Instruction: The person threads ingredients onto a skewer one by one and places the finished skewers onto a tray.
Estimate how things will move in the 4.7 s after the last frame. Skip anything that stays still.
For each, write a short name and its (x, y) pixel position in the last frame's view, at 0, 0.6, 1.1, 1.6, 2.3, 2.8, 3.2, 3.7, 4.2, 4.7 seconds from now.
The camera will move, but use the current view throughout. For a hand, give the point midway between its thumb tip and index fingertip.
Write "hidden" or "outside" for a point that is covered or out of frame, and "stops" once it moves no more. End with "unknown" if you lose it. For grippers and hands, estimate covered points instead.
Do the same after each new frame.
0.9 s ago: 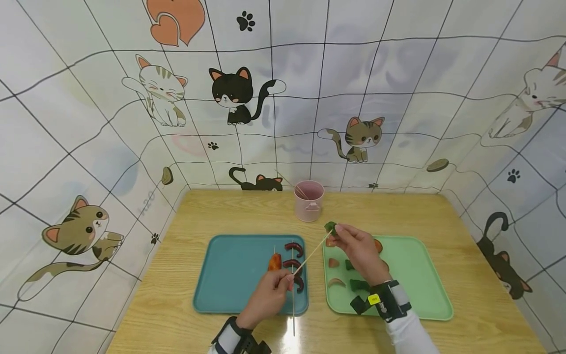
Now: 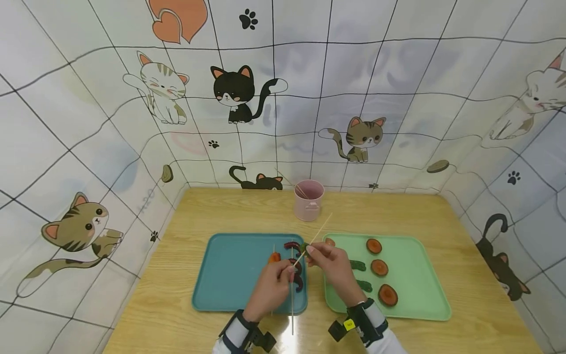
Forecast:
wooden skewer: (299, 259) (300, 257) (299, 258) (298, 257) (289, 255) (281, 257) (280, 258) (280, 257) (282, 260) (285, 262)
green pepper piece: (304, 249) (298, 254) (297, 256) (296, 257) (289, 255) (282, 256) (281, 257) (280, 256) (283, 258) (286, 260)
green pepper piece: (357, 265) (357, 265) (357, 265) (357, 265) (357, 265) (357, 265) (357, 265) (353, 261) (353, 245) (342, 227)
left hand: (296, 275) (296, 274) (294, 277) (291, 277) (284, 273) (277, 272) (275, 273) (275, 272) (277, 275) (280, 278)
right hand: (311, 248) (303, 256) (301, 260) (302, 258) (325, 242) (352, 247) (356, 259) (356, 263) (356, 249) (350, 229)

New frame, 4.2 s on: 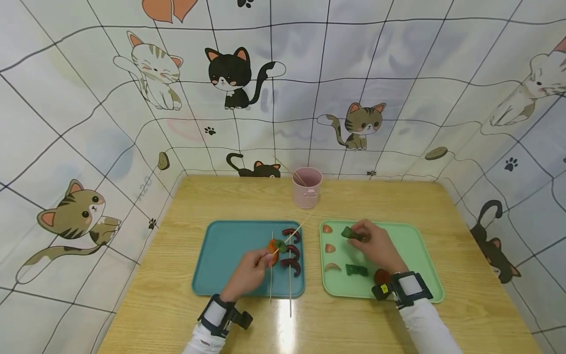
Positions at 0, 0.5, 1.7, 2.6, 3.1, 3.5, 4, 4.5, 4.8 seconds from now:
wooden skewer: (280, 248) (283, 250) (287, 256) (289, 255) (289, 257) (288, 257) (288, 256) (281, 250) (275, 251)
green pepper piece: (281, 246) (284, 248) (289, 253) (292, 253) (293, 253) (292, 253) (293, 253) (285, 248) (280, 248)
green pepper piece: (351, 233) (341, 216) (327, 213) (308, 228) (298, 238) (297, 237) (298, 237) (291, 235) (287, 236)
left hand: (275, 262) (278, 265) (282, 270) (285, 269) (286, 270) (286, 269) (285, 268) (278, 265) (274, 264)
right hand: (353, 236) (347, 217) (331, 215) (314, 235) (304, 243) (305, 243) (307, 239) (332, 235) (346, 246)

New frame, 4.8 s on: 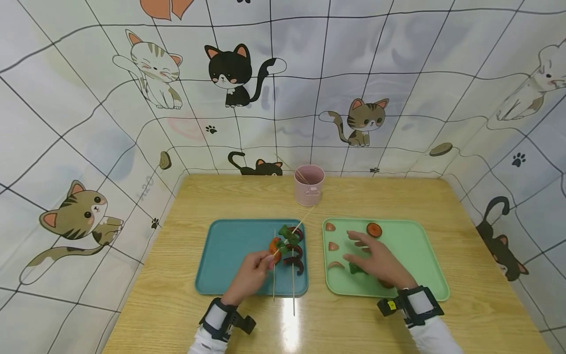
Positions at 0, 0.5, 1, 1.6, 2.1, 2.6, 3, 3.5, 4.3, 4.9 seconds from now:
wooden skewer: (278, 250) (276, 252) (277, 253) (282, 256) (288, 261) stops
green pepper piece: (282, 247) (281, 248) (281, 250) (286, 254) (293, 257) stops
green pepper piece: (289, 235) (287, 237) (288, 238) (293, 242) (301, 245) (303, 245) stops
green pepper piece: (356, 267) (359, 267) (359, 264) (351, 235) (350, 214) (342, 214) (338, 214) (334, 217) (327, 220) (332, 220)
left hand: (277, 263) (274, 265) (274, 266) (279, 269) (285, 272) stops
right hand: (349, 244) (360, 266) (360, 267) (357, 238) (354, 215) (348, 212) (344, 214) (339, 218) (336, 226) (338, 221)

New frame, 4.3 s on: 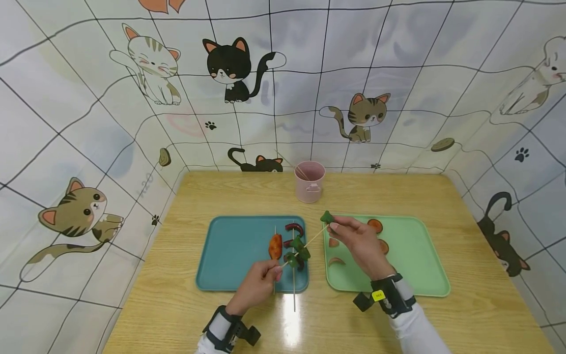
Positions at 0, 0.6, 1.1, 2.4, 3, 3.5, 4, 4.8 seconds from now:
wooden skewer: (287, 263) (291, 261) (290, 263) (286, 262) (287, 261) (290, 261) (286, 257) (259, 255)
green pepper piece: (291, 259) (294, 257) (293, 260) (288, 259) (288, 258) (291, 259) (289, 253) (262, 246)
green pepper piece: (301, 247) (304, 246) (302, 249) (298, 250) (298, 249) (301, 248) (298, 242) (265, 234)
green pepper piece: (327, 217) (331, 217) (329, 220) (327, 222) (322, 223) (319, 229) (313, 222) (274, 213)
left hand: (284, 275) (286, 273) (285, 275) (280, 274) (281, 272) (283, 273) (285, 266) (264, 262)
right hand: (336, 223) (339, 217) (337, 223) (336, 225) (331, 229) (327, 236) (321, 226) (310, 225)

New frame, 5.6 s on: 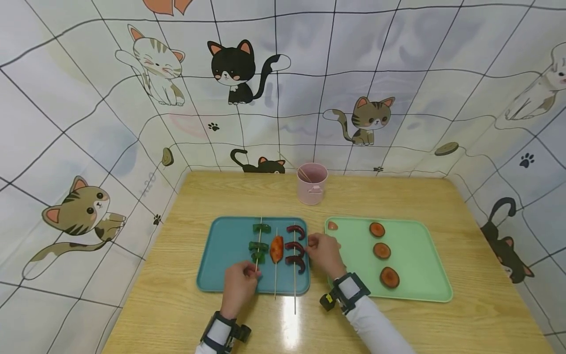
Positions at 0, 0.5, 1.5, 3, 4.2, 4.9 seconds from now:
wooden skewer: (257, 261) (259, 263) (259, 246) stops
wooden skewer: (306, 174) (306, 174) (306, 174) (303, 177) (307, 172) (324, 165)
left hand: (260, 273) (264, 276) (269, 228) (312, 182) (310, 182) (301, 180)
right hand: (310, 243) (310, 244) (326, 213) (309, 173) (313, 167) (334, 153)

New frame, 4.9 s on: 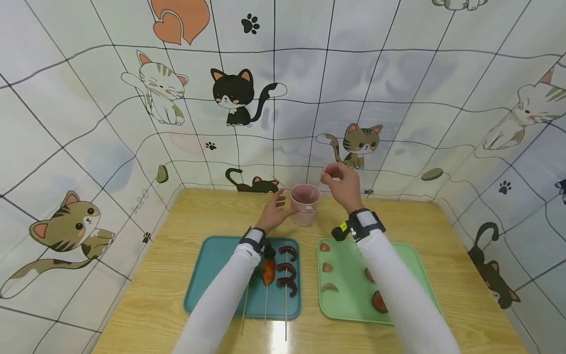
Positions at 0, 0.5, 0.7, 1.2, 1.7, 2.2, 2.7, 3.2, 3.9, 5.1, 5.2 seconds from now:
wooden skewer: (317, 184) (320, 201) (316, 216) (304, 252) (298, 265) (295, 266) (282, 261) (279, 262) (279, 265) (288, 268) (290, 268)
left hand: (295, 198) (289, 209) (294, 219) (306, 257) (303, 272) (294, 277) (284, 272) (281, 273) (280, 276) (287, 281) (289, 282)
right hand: (326, 173) (334, 191) (332, 205) (321, 240) (313, 253) (307, 258) (321, 238) (335, 239) (327, 248) (323, 244) (322, 246)

